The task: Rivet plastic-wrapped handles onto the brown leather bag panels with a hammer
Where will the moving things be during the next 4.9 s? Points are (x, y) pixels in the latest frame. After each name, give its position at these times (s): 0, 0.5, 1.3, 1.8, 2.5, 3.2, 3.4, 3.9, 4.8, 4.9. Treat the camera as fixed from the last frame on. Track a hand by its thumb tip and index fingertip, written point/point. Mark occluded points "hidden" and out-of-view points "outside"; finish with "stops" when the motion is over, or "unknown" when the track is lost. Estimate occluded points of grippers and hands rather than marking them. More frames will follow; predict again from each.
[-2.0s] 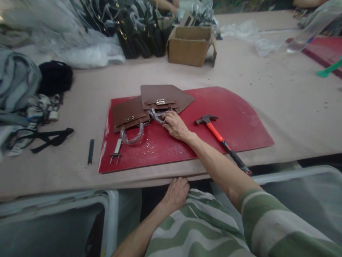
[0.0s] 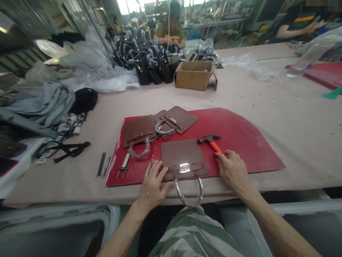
claw hammer with orange and black handle: (223, 156) (230, 156) stops
two-pronged metal hole punch: (125, 164) (125, 164) (125, 164) (125, 164) (125, 159) (139, 171) (151, 165) (153, 163) (159, 163) (159, 162)
left hand: (169, 180)/(167, 168) (171, 177)/(169, 167) (128, 166)/(131, 164) (105, 162)/(101, 168) (130, 162)/(124, 164) (143, 176)/(140, 172) (157, 170)/(153, 166) (159, 168)/(156, 160) (167, 167)/(165, 166) (166, 168)/(165, 164)
right hand: (218, 159)/(216, 153) (200, 162)/(200, 150) (182, 173)/(178, 159) (181, 173)/(178, 158) (182, 174)/(179, 160) stops

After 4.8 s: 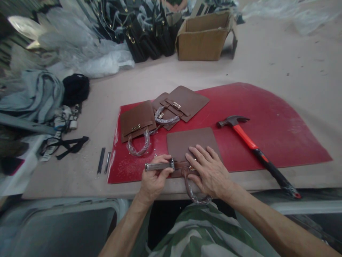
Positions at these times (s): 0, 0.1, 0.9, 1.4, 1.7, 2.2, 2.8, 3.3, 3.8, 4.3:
claw hammer with orange and black handle: (254, 148) (254, 148) (254, 148) (254, 148) (254, 148) (254, 148) (254, 148) (254, 148) (257, 149) (256, 160)
two-pronged metal hole punch: (159, 166) (160, 166) (158, 170) (160, 173) (164, 174) (163, 172) (170, 167) (172, 166) (173, 165) (176, 166)
left hand: (171, 166)/(169, 164) (171, 167)/(170, 162) (168, 169)/(167, 166) (171, 171)/(170, 168) (173, 171)/(174, 169) (172, 170)/(173, 167) (175, 167)/(177, 164) (177, 167)/(179, 163) (177, 168)/(180, 162) (177, 167)/(181, 165)

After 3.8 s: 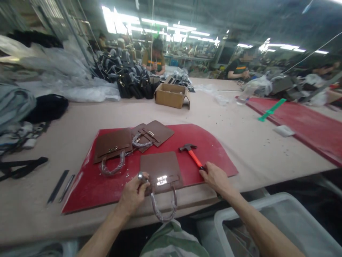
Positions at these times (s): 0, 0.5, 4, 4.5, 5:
claw hammer with orange and black handle: (201, 166) (195, 169) hidden hidden (197, 164)
right hand: (203, 169)/(204, 171) (189, 161)/(193, 169) unknown

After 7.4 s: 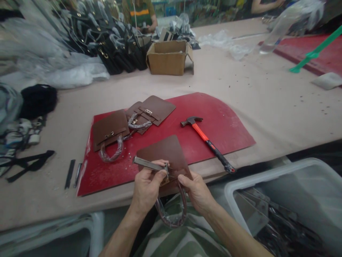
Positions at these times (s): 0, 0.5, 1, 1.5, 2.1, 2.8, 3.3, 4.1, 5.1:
brown leather bag panel with plastic-wrapped handle: (163, 164) (153, 168) (150, 170) (150, 169) (147, 172) (145, 177) (143, 177) (143, 174) (149, 153)
two-pronged metal hole punch: (152, 165) (142, 167) (139, 167) (141, 168) (140, 164) (141, 165) (139, 169) (143, 167) (162, 152)
left hand: (165, 169)/(165, 165) (157, 171)/(157, 167) (152, 170)/(153, 168) (154, 171)/(155, 169) (154, 170)/(154, 167) (154, 175)/(156, 170) (152, 177)/(153, 172) (153, 173)/(155, 168) (165, 157)/(168, 155)
right hand: (179, 177)/(173, 173) (171, 183)/(165, 179) (165, 184)/(160, 180) (165, 181)/(161, 182) (164, 190)/(161, 191) (161, 191)/(162, 198) (160, 192)/(160, 198) (160, 187)/(162, 194) (191, 153)/(189, 151)

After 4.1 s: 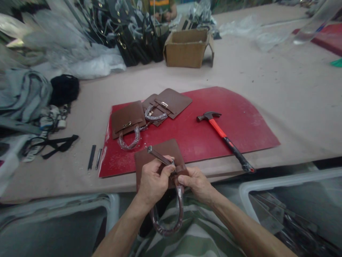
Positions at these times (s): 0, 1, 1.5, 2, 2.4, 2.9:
brown leather bag panel with plastic-wrapped handle: (160, 164) (165, 145) stops
claw hammer with orange and black handle: (225, 138) (225, 138) (227, 145) (225, 151) (234, 153) (221, 138)
two-pronged metal hole punch: (161, 157) (178, 145) (182, 145) (183, 145) (181, 150) (183, 145)
left hand: (171, 164)/(173, 160) (181, 151)/(184, 148) stops
right hand: (179, 178)/(178, 185) (209, 149)/(206, 147) (218, 142)/(221, 142) (228, 147)/(239, 158) (231, 153)/(240, 164) (210, 142)/(208, 135)

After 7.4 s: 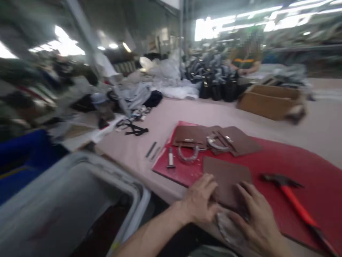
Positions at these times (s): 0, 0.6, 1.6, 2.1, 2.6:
brown leather bag panel with plastic-wrapped handle: (227, 183) (232, 185) stops
left hand: (224, 213)/(222, 189) (214, 209)/(220, 189) (170, 156)/(173, 158) (153, 148)/(149, 145) (152, 151)/(153, 149)
right hand: (234, 214)/(240, 188) (242, 214)/(244, 192) unknown

